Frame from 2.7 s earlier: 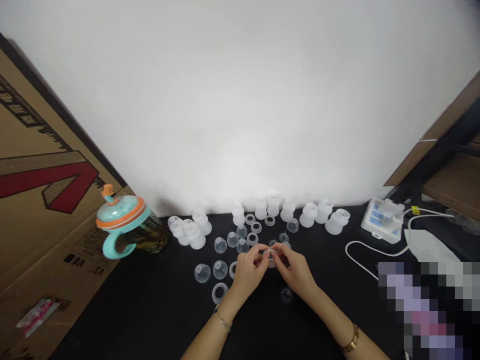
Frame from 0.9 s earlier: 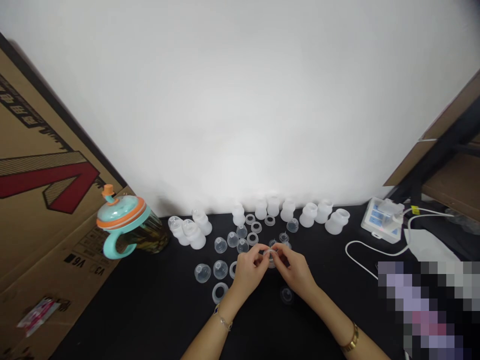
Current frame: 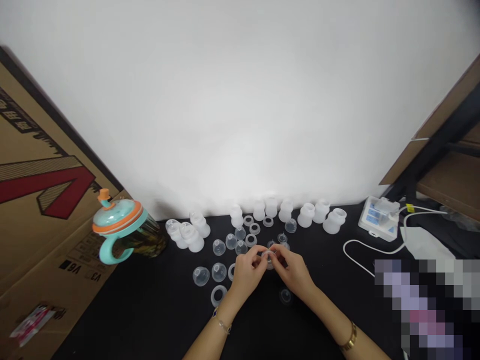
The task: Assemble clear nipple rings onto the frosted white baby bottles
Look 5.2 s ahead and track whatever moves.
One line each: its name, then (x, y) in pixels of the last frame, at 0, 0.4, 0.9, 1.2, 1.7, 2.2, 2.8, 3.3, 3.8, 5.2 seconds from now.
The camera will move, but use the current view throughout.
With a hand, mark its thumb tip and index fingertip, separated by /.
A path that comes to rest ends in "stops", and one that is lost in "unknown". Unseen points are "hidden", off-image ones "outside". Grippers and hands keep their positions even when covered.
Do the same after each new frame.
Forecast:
clear nipple with ring: (269, 260) (269, 259) (268, 260) (269, 260) (263, 250) (267, 253) (270, 258) stops
right hand: (270, 255)/(268, 253) (270, 254)/(268, 254) (270, 254)/(268, 255) (270, 254)/(268, 256) (266, 258)/(265, 243) (274, 251)/(268, 247) (271, 252)/(269, 253) (271, 254)/(270, 255) (271, 254)/(270, 255) (271, 253)/(266, 250)

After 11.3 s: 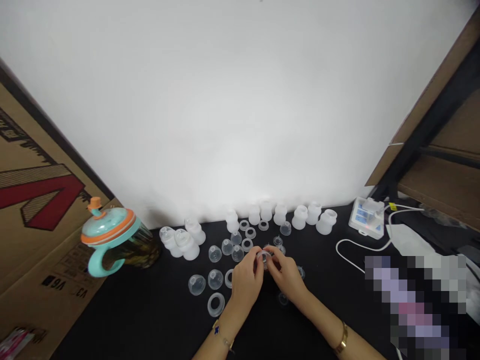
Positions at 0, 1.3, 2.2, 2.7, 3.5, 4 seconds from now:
left hand: (260, 255)/(264, 252) (264, 260)/(264, 253) (263, 258)/(263, 250) (256, 260)/(255, 258) (256, 255)/(253, 264) (255, 255)/(254, 259)
right hand: (267, 257)/(262, 252) (267, 258)/(264, 255) (267, 257)/(263, 256) (263, 262)/(262, 249) (261, 266)/(263, 246) (259, 266)/(262, 250)

